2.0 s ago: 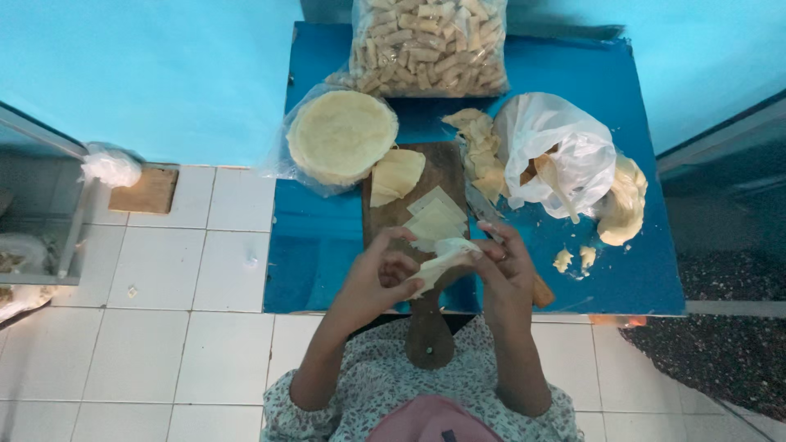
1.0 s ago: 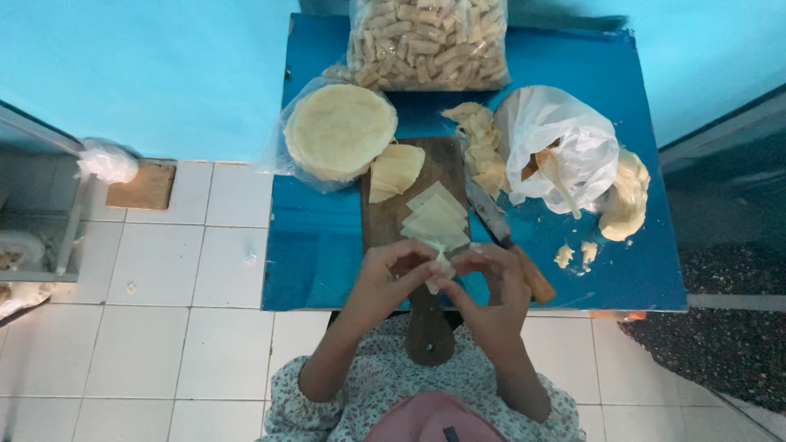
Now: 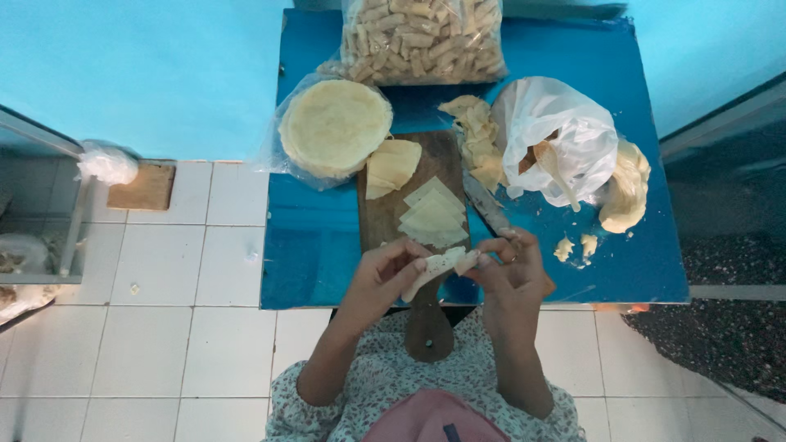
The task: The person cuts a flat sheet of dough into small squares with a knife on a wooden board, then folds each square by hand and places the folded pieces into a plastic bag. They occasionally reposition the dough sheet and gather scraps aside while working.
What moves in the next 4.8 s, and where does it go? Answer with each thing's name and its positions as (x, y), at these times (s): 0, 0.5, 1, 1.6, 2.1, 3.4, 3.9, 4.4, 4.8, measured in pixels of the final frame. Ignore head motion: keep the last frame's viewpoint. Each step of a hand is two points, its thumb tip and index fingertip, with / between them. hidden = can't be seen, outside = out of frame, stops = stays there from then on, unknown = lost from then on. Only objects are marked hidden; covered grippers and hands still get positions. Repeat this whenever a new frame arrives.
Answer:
thin pale pastry wrapper wedge: (435, 269) (422, 263) (443, 279) (435, 241) (424, 247) (429, 243) stops
thin yellowish pastry wrapper wedge: (392, 166) (392, 166) (392, 166) (392, 166) (392, 166) (392, 166) (400, 161) (377, 135) (454, 255)
torn pastry wrapper scrap: (389, 252) (389, 252) (389, 252) (389, 252) (389, 252) (476, 183) (484, 157) stops
left hand: (423, 265)/(430, 265) (419, 268)/(424, 249) (434, 297)/(445, 268) (405, 256)/(414, 240) (390, 262)/(390, 246) (382, 244)/(379, 253) (388, 189)/(391, 177) (371, 132)/(363, 110) (444, 273)/(458, 244)
right hand: (480, 257)/(502, 231) (494, 233)/(512, 204) (469, 281)/(480, 242) (467, 255)/(467, 244) (462, 261)/(458, 245) (487, 203)/(506, 172) (494, 235)/(506, 211) (464, 252)/(464, 231) (467, 251)/(477, 203)

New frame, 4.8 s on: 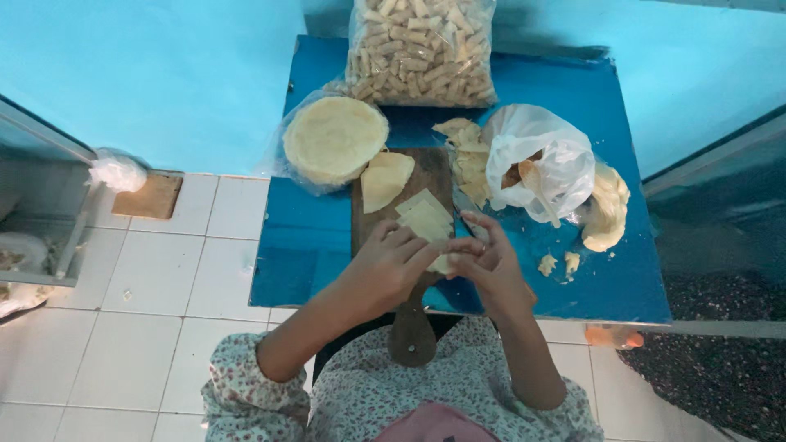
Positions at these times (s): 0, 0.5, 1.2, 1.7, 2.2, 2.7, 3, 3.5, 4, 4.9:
thin yellowish pastry wrapper wedge: (438, 259) (419, 252) (415, 260) (431, 277) (412, 253) (421, 257) stops
left hand: (427, 276)/(442, 247) (395, 271)/(401, 259) (404, 275)/(400, 260) (420, 276)/(421, 256) (402, 268)/(398, 251) (406, 265)/(398, 248) (403, 266)/(395, 249) (405, 277)/(401, 257) (419, 291)/(413, 260) (420, 291)/(414, 262)
right hand: (453, 259)/(465, 215) (439, 262)/(450, 243) (425, 267)/(439, 243) (445, 281)/(462, 231) (413, 256)/(431, 214) (588, 288)/(581, 260) (578, 300)/(569, 267) (560, 294)/(546, 266) (450, 255)/(419, 230) (447, 255)/(417, 230)

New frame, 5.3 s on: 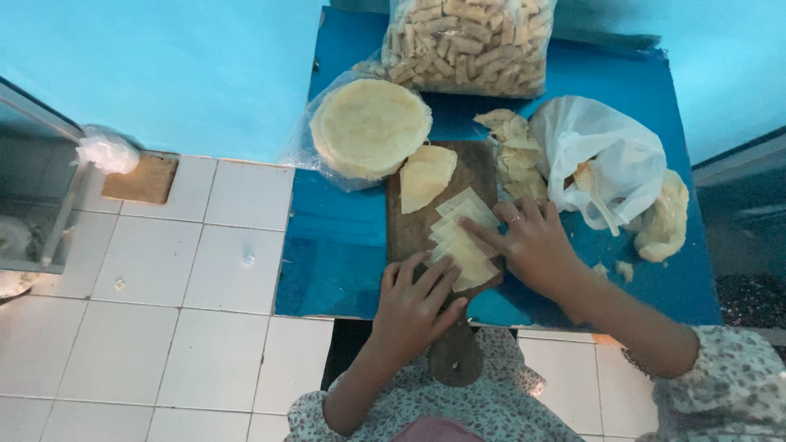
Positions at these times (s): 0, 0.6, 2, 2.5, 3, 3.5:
left hand: (464, 301)/(455, 269) (461, 275)/(445, 236) (446, 269)/(443, 235) (446, 269)/(441, 235) (445, 267)/(443, 233) (427, 289)/(433, 273)
right hand: (497, 246)/(459, 219) (514, 236)/(468, 209) (502, 259)/(469, 223) (503, 276)/(458, 249) (519, 227)/(496, 184) (487, 294)/(472, 257)

